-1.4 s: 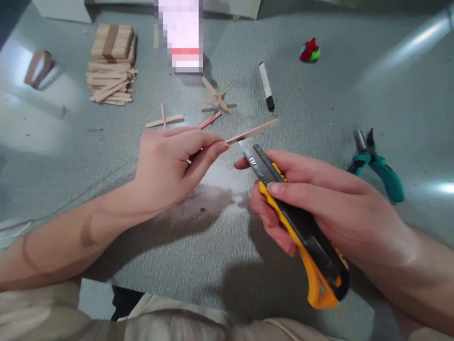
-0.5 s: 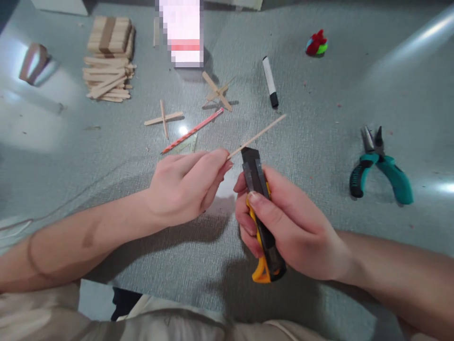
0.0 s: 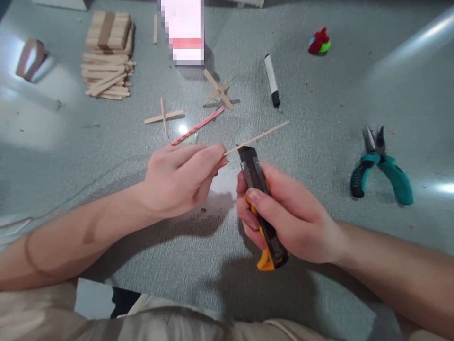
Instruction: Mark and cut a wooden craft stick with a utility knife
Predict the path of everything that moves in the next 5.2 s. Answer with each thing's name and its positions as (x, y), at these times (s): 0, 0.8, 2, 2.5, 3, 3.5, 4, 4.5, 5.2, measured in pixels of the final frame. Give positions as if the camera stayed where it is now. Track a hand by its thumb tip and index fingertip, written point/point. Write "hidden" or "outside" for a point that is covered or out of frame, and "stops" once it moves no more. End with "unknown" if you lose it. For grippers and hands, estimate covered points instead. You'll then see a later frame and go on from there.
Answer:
yellow and black utility knife: (262, 208) (260, 208) (273, 207) (266, 202) (263, 213) (261, 213) (262, 208) (258, 208) (301, 162)
wooden craft stick: (253, 139) (255, 147) (253, 133) (252, 136) (270, 168) (267, 175) (261, 168) (126, 41) (248, 139)
left hand: (219, 156)/(221, 166) (213, 167)/(223, 166) (216, 152)/(211, 164) (214, 150)/(211, 156) (219, 197)/(225, 182) (215, 202)/(223, 182) (199, 189)/(208, 182) (167, 96)/(164, 79) (187, 160)/(199, 160)
right hand: (241, 191)/(243, 198) (242, 198)/(243, 206) (249, 185)/(244, 187) (249, 188)/(244, 189) (261, 211)/(247, 215) (260, 212)/(245, 218) (258, 204)/(247, 214) (250, 190)/(242, 193) (302, 138)/(288, 142)

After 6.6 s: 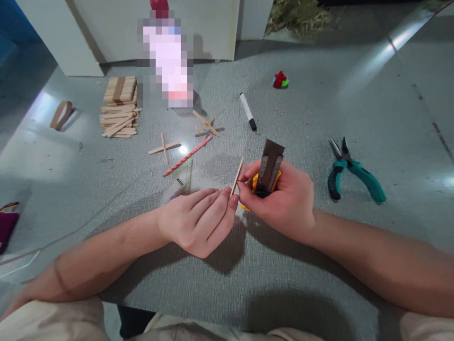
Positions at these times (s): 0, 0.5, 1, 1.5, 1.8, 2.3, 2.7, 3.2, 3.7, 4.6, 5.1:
yellow and black utility knife: (267, 173) (269, 166) (251, 177) (241, 190) (236, 197) (241, 184) (236, 192) (238, 198) (238, 204) (240, 208) (242, 210)
wooden craft stick: (236, 179) (234, 179) (233, 193) (237, 224) (246, 229) (222, 167) (201, 148) (213, 156) (215, 158) stops
left hand: (233, 212)/(233, 204) (227, 206)/(228, 205) (227, 215)/(227, 215) (231, 215)/(230, 224) (233, 215)/(234, 217) (205, 174)/(212, 178) (204, 160)/(208, 169) (213, 170)/(211, 176) (215, 173)/(213, 178) (211, 178)/(215, 180) (209, 177)/(215, 179)
right hand: (240, 181)/(244, 185) (245, 175)/(249, 174) (232, 175)/(238, 171) (227, 197)/(223, 185) (220, 202)/(220, 193) (228, 180)/(239, 171) (226, 190)/(226, 181) (226, 191)/(219, 187) (226, 195)/(223, 197) (226, 196)/(226, 203) (228, 196)/(216, 188)

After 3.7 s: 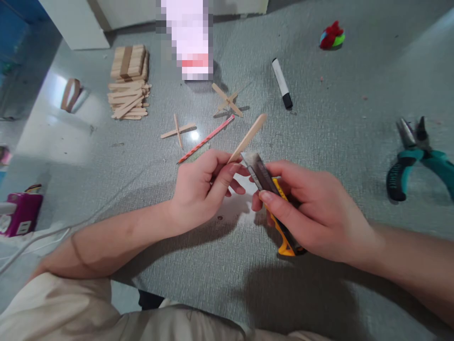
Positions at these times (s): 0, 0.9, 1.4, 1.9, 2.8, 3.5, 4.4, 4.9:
yellow and black utility knife: (275, 204) (278, 210) (281, 212) (289, 214) (298, 180) (302, 163) (271, 198) (271, 202)
wooden craft stick: (245, 142) (246, 143) (248, 143) (247, 143) (249, 163) (252, 175) (226, 188) (228, 189)
left hand: (247, 163)/(241, 169) (238, 169)/(242, 172) (235, 167)/(243, 170) (237, 167)/(245, 170) (218, 147)/(232, 142) (231, 151)/(231, 162) (220, 177)/(224, 182) (221, 179)/(223, 183)
right hand: (259, 192)/(253, 193) (259, 193)/(257, 201) (262, 193)/(244, 181) (263, 191)/(240, 175) (271, 159)/(263, 154) (278, 143)/(278, 141) (257, 198)/(250, 202) (260, 201)/(251, 207)

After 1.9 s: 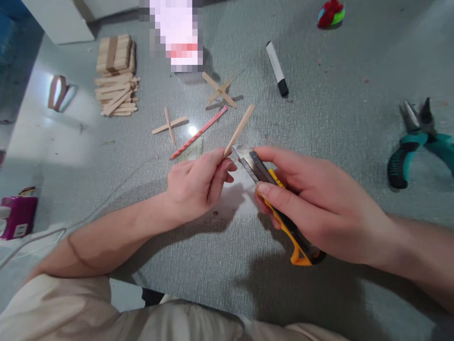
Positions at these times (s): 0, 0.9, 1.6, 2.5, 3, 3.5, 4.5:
yellow and black utility knife: (281, 207) (292, 171) (296, 153) (266, 191) (266, 195) stops
wooden craft stick: (237, 134) (242, 155) (245, 168) (219, 182) stops
left hand: (227, 160)/(236, 163) (209, 140)/(224, 134) (223, 144)/(225, 155) (212, 171)/(218, 176) (214, 174)/(217, 177) stops
right hand: (253, 184)/(231, 169) (264, 150)/(255, 146) (272, 133)/(271, 130) (251, 192)/(244, 196) (254, 194)/(246, 201) (253, 197)/(246, 203) (255, 197)/(251, 204)

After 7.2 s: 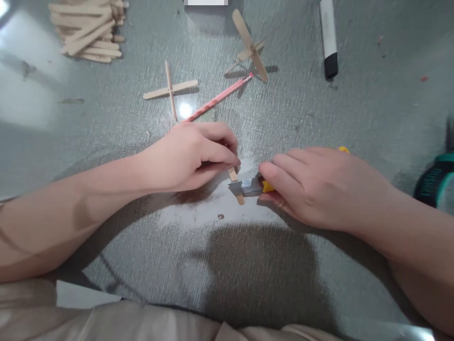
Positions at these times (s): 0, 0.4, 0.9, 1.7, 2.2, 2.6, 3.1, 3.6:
yellow and black utility knife: (273, 182) (276, 175) (275, 175) (276, 179) (280, 172) (280, 172) (282, 175) (299, 163)
left hand: (228, 160)/(238, 173) (229, 159)/(237, 175) (227, 155)/(233, 175) (230, 157)/(234, 175) (230, 158)/(233, 173) (229, 159)/(233, 172) (230, 159)/(233, 171) (235, 167)/(230, 173)
right hand: (259, 189)/(267, 182) (272, 175)/(266, 188) (269, 174)/(266, 185) (270, 177)/(271, 188) (270, 172)/(281, 184) (265, 179)/(272, 186) (267, 180)/(278, 190) (285, 170)/(286, 166)

